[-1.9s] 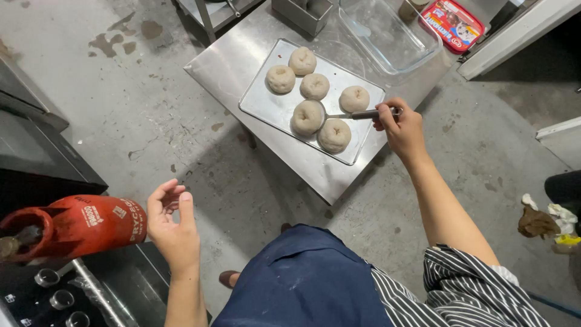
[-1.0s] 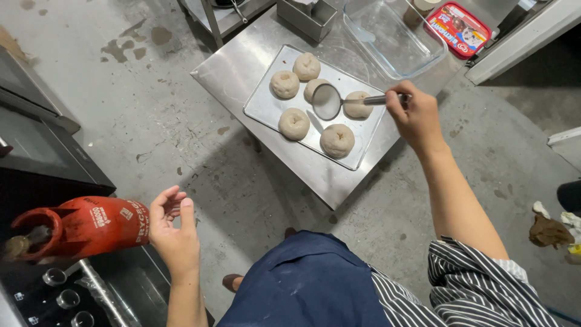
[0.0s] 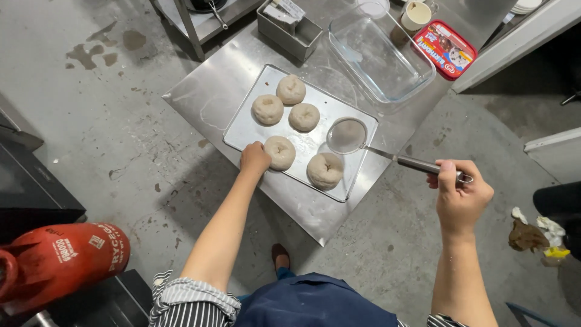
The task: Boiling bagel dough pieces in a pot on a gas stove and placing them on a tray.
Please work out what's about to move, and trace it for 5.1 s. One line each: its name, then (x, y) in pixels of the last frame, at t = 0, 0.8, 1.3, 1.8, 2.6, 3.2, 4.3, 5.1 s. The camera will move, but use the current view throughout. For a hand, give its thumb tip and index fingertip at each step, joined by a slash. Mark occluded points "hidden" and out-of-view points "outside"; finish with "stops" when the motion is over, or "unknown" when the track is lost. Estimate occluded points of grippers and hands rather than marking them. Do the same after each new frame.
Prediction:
mesh skimmer with metal handle: (394, 158) (347, 136) (351, 130) (360, 138) (340, 138) (346, 151) outside outside
bagel dough ring: (304, 117) (304, 117) (304, 117) (294, 127) (296, 124) (303, 119) outside outside
left hand: (264, 153)/(262, 146) (284, 131)/(276, 121) (285, 135)/(284, 122) (288, 134)/(295, 123) (288, 148)/(300, 119) (298, 147)/(303, 106) outside outside
right hand: (448, 162)/(440, 164) (373, 119)/(377, 126) (380, 111)/(384, 121) (393, 121)/(396, 130) (372, 142)/(370, 143) (394, 164)/(386, 160) outside outside

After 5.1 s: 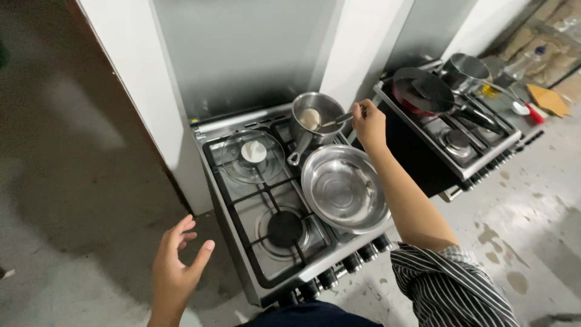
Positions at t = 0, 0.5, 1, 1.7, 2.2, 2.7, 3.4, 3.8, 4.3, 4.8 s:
mesh skimmer with metal handle: (334, 122) (348, 98) (350, 128) (353, 123) (364, 131) (367, 128) (367, 140) (372, 139) (379, 134) (377, 134)
bagel dough ring: (310, 119) (311, 118) (324, 117) (346, 107) (370, 98) stops
left hand: (210, 243)/(189, 217) (241, 228)/(222, 204) (255, 222)/(238, 197) (256, 222)/(240, 197) (270, 220)/(257, 199) (261, 226)/(255, 205) (271, 227)/(264, 211) stops
right hand: (355, 104)/(358, 109) (360, 99)/(363, 98) (384, 120)/(378, 127) (381, 122)/(376, 126) (397, 145)/(392, 144) (384, 154)/(388, 151) (406, 158)/(402, 158) (417, 158)/(407, 155) (420, 156)/(410, 153) (410, 157)/(408, 155)

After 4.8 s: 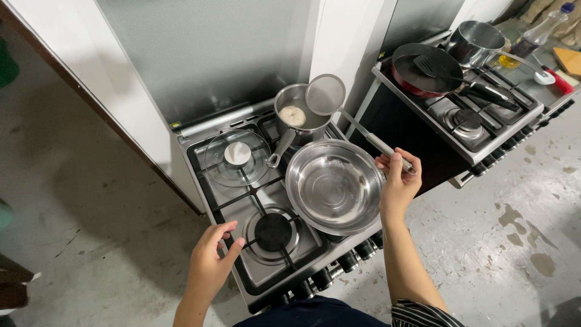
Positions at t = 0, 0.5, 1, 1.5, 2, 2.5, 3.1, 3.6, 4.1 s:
mesh skimmer with metal handle: (360, 129) (361, 130) (362, 130) (362, 130) (363, 130) (361, 131) (336, 112) (326, 118) (330, 116)
right hand: (397, 154)/(396, 151) (397, 155)/(395, 151) (397, 155)/(396, 151) (396, 155)/(395, 150) (396, 155)/(395, 150) (395, 156)/(394, 151) (347, 131)/(351, 123) (331, 132)/(334, 124) (344, 109)/(350, 109)

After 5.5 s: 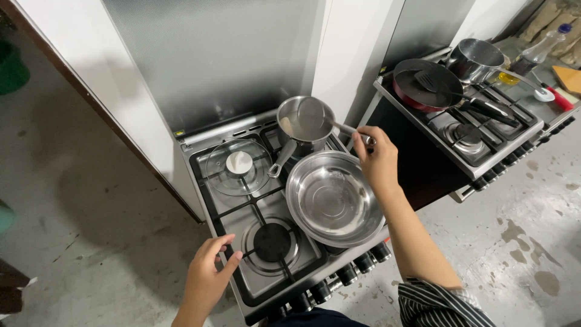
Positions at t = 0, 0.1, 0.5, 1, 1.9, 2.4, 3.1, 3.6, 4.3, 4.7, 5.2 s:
mesh skimmer with metal handle: (336, 124) (332, 129) (340, 122) (355, 128) (344, 145) (348, 132) (352, 136) (340, 138) (340, 130) (334, 135) (329, 139)
bagel dough ring: (289, 125) (289, 125) (306, 125) (306, 125) (305, 126) (311, 124) (311, 124) (302, 125) (298, 122) stops
right hand: (354, 133)/(361, 130) (353, 138)/(359, 136) (353, 144)/(359, 138) (372, 162)/(377, 156) (359, 172)/(366, 165) (359, 166)/(365, 159) (364, 167)/(369, 161) (354, 151)/(359, 149) (360, 147)/(363, 146) (363, 137)/(361, 141) (359, 139)/(357, 142)

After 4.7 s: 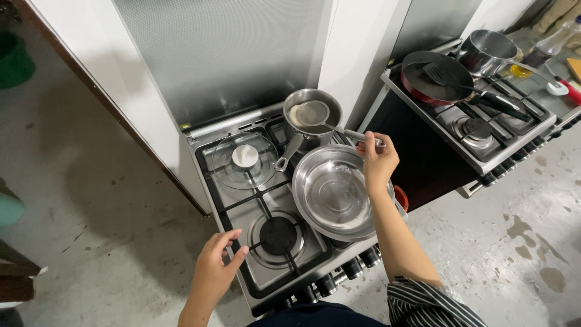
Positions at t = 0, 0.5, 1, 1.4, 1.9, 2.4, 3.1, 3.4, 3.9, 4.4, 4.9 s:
mesh skimmer with metal handle: (340, 130) (334, 134) (328, 134) (327, 135) (329, 135) (328, 135) (332, 136) (339, 131) (348, 129) (333, 133) (326, 136)
bagel dough ring: (301, 114) (302, 117) (304, 113) (305, 113) (305, 112) (305, 112) (310, 120) (317, 126) (317, 126) (311, 120) (307, 117)
right hand: (369, 132)/(367, 136) (365, 134)/(363, 138) (346, 146)/(349, 143) (341, 151)/(349, 144) (347, 162)/(357, 153) (345, 164)/(355, 153) (345, 143)/(346, 137) (356, 139)/(355, 133) (369, 131)/(368, 128) (348, 141)/(347, 134) (340, 151)/(346, 141)

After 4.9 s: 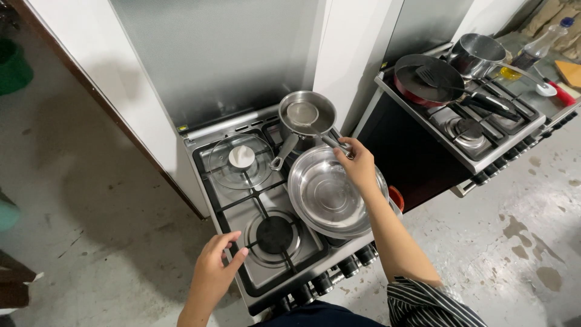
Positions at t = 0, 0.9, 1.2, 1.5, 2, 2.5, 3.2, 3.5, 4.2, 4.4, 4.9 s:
mesh skimmer with metal handle: (321, 135) (321, 137) (322, 137) (322, 137) (322, 137) (320, 138) (344, 121) (336, 131) (343, 118) (340, 123) (332, 130)
bagel dough ring: (301, 114) (303, 116) (303, 116) (303, 116) (303, 116) (303, 116) (303, 116) (309, 125) (303, 118) (303, 118) (296, 115)
right hand: (335, 150)/(341, 140) (335, 161)/(343, 149) (351, 172)/(354, 158) (357, 178)/(358, 164) (349, 176)/(353, 162) (330, 156)/(335, 141) (365, 122)/(364, 120) (353, 131)/(353, 128) (351, 144)/(350, 135) (343, 149)/(341, 140) (352, 127)/(350, 127)

